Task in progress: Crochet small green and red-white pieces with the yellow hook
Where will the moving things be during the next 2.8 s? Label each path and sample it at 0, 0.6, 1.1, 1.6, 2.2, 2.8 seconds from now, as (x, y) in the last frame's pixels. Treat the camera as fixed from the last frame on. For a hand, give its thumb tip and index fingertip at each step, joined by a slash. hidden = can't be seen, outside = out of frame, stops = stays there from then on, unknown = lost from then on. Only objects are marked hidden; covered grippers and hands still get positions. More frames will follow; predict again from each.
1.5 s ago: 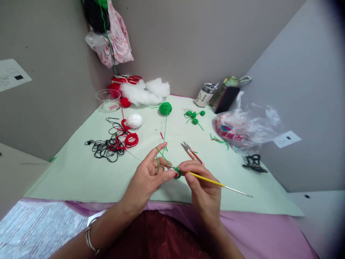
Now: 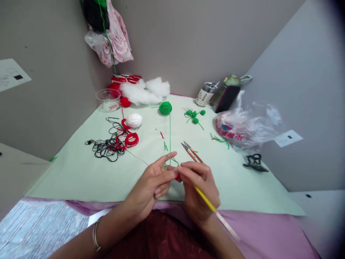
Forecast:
yellow crochet hook: (206, 200) (210, 167) (218, 187) (218, 173) (211, 174) (220, 175)
small green, red and white crochet piece: (178, 176) (177, 172) (172, 170) (176, 172) stops
right hand: (184, 173)/(179, 168) (192, 163)/(186, 164) (188, 175)/(180, 174) (194, 168)/(184, 170) (190, 167)/(183, 169) (196, 170)/(186, 171)

